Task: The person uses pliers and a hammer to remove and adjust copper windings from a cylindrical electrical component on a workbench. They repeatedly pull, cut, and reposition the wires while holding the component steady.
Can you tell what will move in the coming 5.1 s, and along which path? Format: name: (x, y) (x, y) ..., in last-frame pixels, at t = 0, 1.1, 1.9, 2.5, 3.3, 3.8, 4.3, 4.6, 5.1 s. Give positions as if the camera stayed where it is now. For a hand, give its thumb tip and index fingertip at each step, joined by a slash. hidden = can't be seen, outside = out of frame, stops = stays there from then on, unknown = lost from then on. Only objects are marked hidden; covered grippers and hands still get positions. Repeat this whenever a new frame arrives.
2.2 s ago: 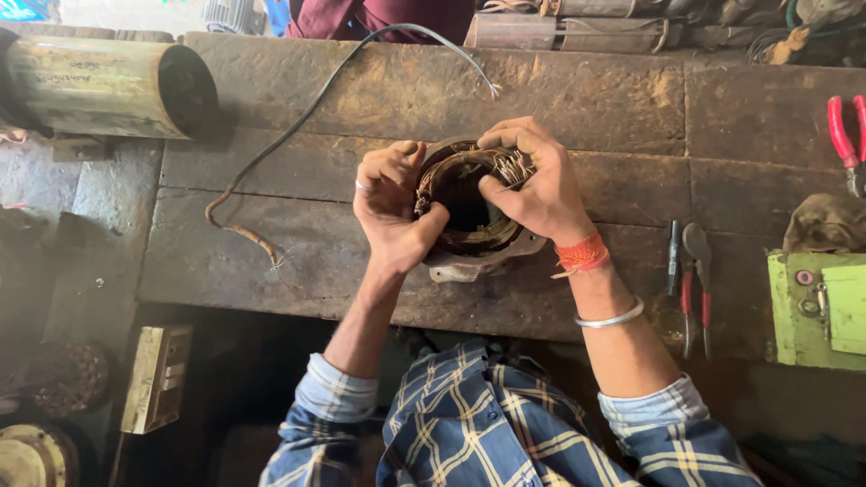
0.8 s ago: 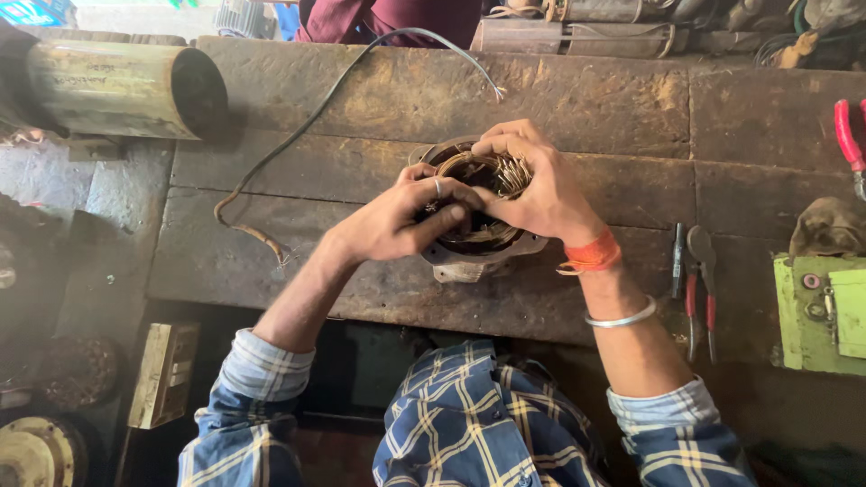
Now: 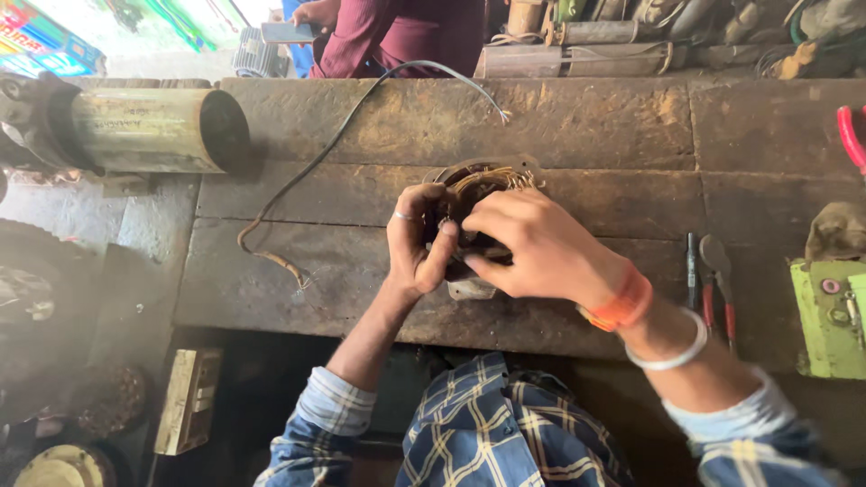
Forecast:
left hand: (452, 221)/(447, 191) (452, 215)/(441, 169) (466, 215)/(446, 187) (486, 247)/(486, 163) (472, 238)/(470, 210) (462, 234)/(465, 224) (467, 237)/(461, 215) (460, 247)/(461, 213) (473, 247)/(460, 229)
right hand: (471, 264)/(468, 230) (588, 222)/(612, 167) (489, 204)/(517, 117) (510, 248)/(490, 139) (534, 217)/(523, 132) (578, 287)/(581, 267) (648, 304)/(654, 296) (650, 310)/(660, 301) (697, 336)/(713, 329)

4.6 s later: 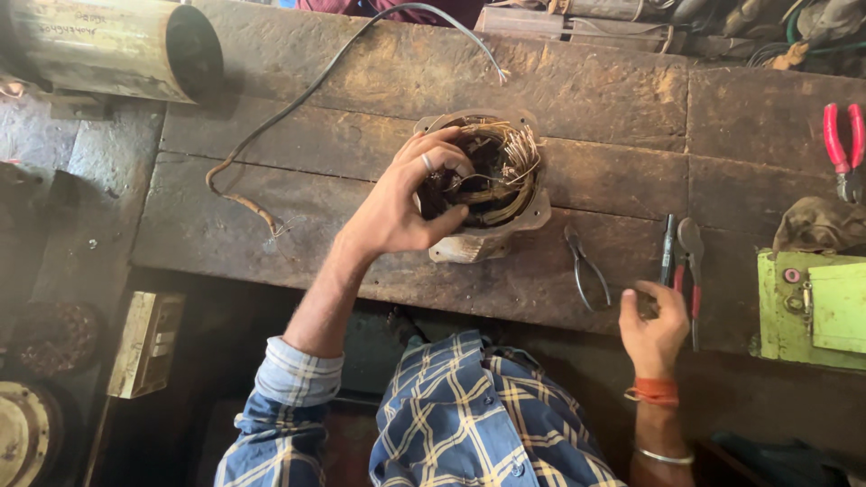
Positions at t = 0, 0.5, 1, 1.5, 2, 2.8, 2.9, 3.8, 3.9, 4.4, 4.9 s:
large red-handled cable cutters: (689, 271) (688, 266) (690, 269) (712, 252) (550, 262) (525, 256) (528, 252) (506, 257) (506, 258) (649, 250) (702, 265)
left hand: (458, 215)/(463, 178) (471, 215)/(460, 195) (473, 206)/(465, 196) (468, 223)/(467, 195) (490, 200)/(477, 191) (491, 210)/(481, 195) (490, 211)/(480, 196) (482, 200)/(476, 190) (471, 198)/(467, 192) (423, 133)/(433, 165) (491, 206)/(480, 169)
right hand: (630, 295)/(640, 287) (668, 323)/(684, 318) (676, 305)/(695, 306) (649, 316)/(669, 286) (573, 384)/(526, 340) (559, 378)/(524, 272) (555, 375)/(526, 274) (499, 348)/(476, 338) (510, 352)/(482, 333) (594, 315)/(583, 296) (635, 318)/(627, 294)

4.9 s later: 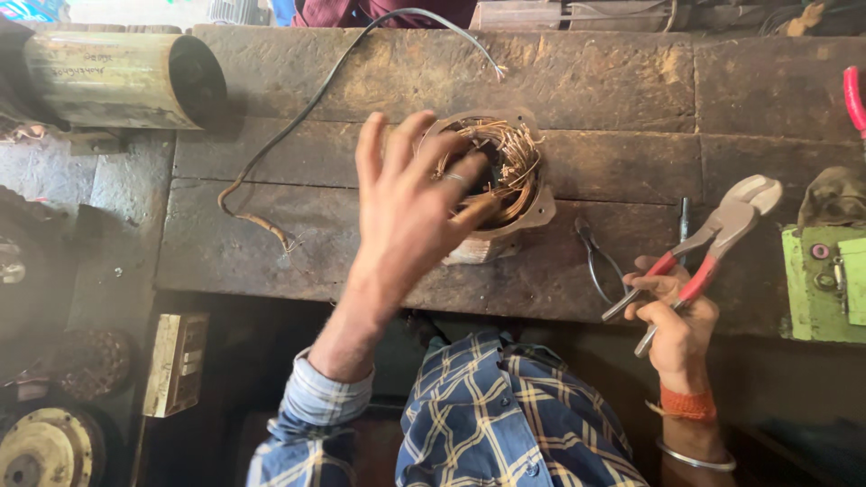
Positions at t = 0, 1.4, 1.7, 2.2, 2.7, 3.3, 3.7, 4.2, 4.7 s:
large red-handled cable cutters: (704, 252) (638, 276) (610, 272) (538, 204) (511, 204) (488, 205) (511, 218) (503, 241) (481, 249)
left hand: (486, 207)/(472, 170) (622, 297)/(612, 254) (611, 238)/(598, 248) (530, 123)/(556, 102) (491, 111)/(513, 95) (513, 246)/(470, 70) (561, 223)/(466, 111) (555, 244)/(497, 145) (520, 221)/(465, 143)
right hand: (648, 308)/(638, 284) (785, 267)/(625, 275) (731, 360)/(644, 318) (742, 405)/(621, 327) (668, 393)/(569, 303) (530, 312)/(537, 120) (486, 282)/(467, 125) (475, 329)/(485, 165) (461, 421)/(481, 119)

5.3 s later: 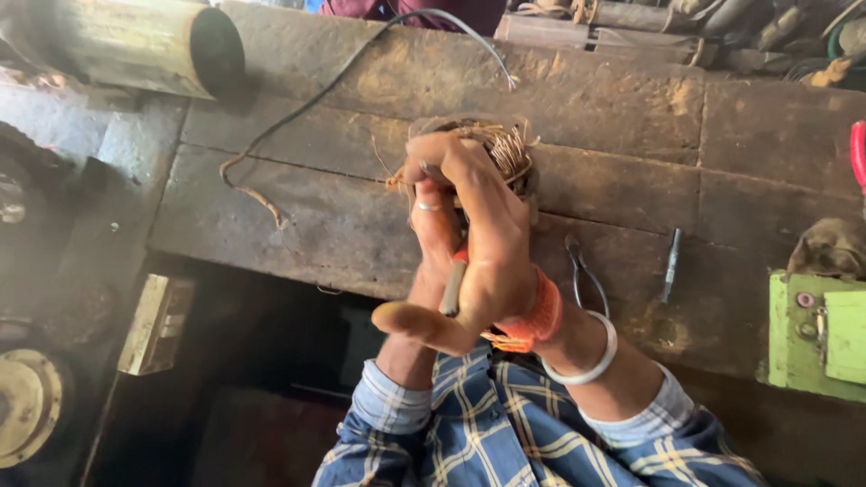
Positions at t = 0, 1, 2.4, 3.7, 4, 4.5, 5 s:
large red-handled cable cutters: (457, 243) (474, 235) (469, 263) (604, 229) (587, 226) hidden hidden
left hand: (448, 211)/(452, 187) (486, 229)/(473, 199) (433, 220)/(396, 152) (455, 188)/(408, 108) (453, 191)/(381, 135) (454, 199)/(396, 143) (412, 139)/(373, 82)
right hand: (385, 319)/(431, 163) (455, 357)/(444, 314) (459, 327)/(454, 309) (596, 251)/(610, 257) (546, 231)/(596, 188) (493, 194)/(547, 94) (518, 221)/(554, 154)

